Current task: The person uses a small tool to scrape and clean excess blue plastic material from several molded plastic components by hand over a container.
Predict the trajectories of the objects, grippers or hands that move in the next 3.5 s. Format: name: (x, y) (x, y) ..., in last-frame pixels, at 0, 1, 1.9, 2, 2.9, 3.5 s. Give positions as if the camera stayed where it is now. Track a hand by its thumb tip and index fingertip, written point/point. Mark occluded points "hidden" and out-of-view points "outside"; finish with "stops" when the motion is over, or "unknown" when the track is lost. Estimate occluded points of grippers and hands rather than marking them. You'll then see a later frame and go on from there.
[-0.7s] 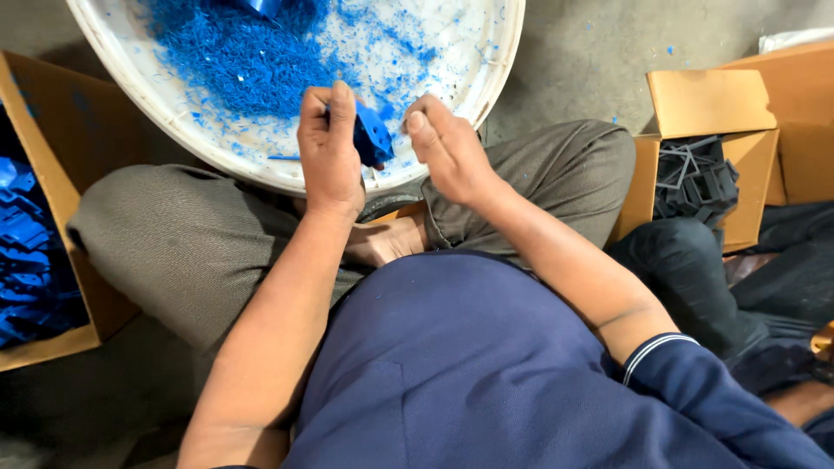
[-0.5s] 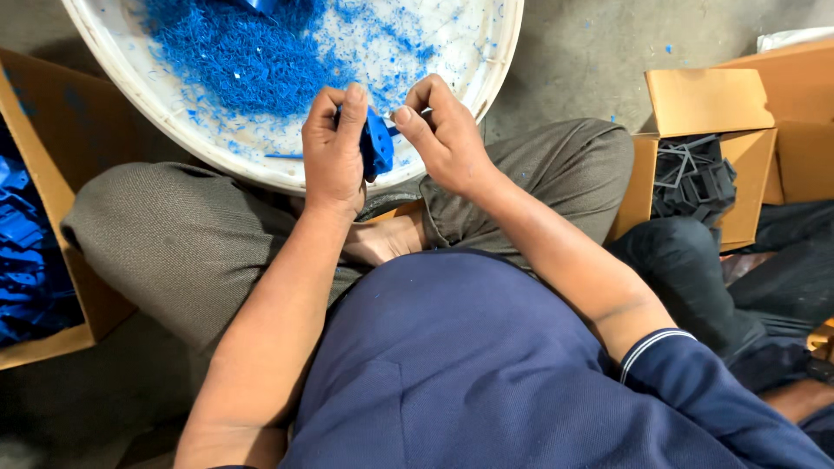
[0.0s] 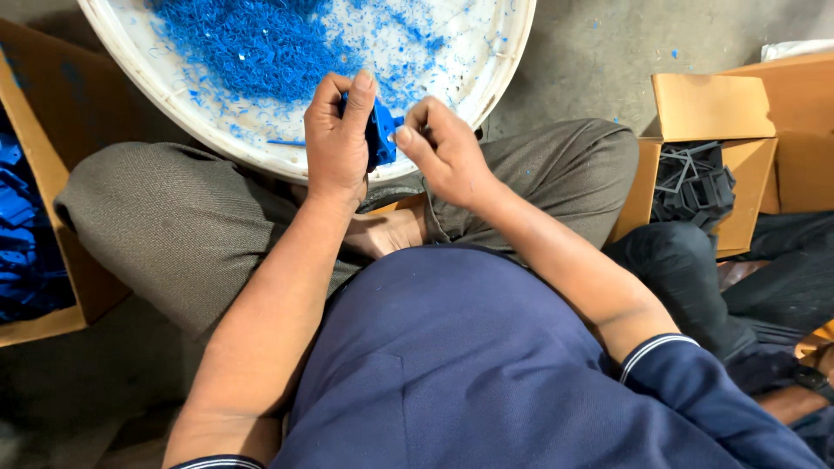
small yellow-handled scraping knife: (420, 134) (431, 138) (413, 154) (418, 142) (435, 152) (420, 144)
left hand: (366, 79)/(365, 107) (359, 75)/(361, 106) (363, 75)/(361, 100) (359, 75)/(360, 97) (357, 79)/(361, 113) (348, 82)/(356, 90)
right hand: (400, 134)/(413, 135) (379, 166)/(400, 136) (376, 175)/(409, 161) (380, 166)/(407, 142) (381, 168)/(415, 155) (377, 166)/(407, 141)

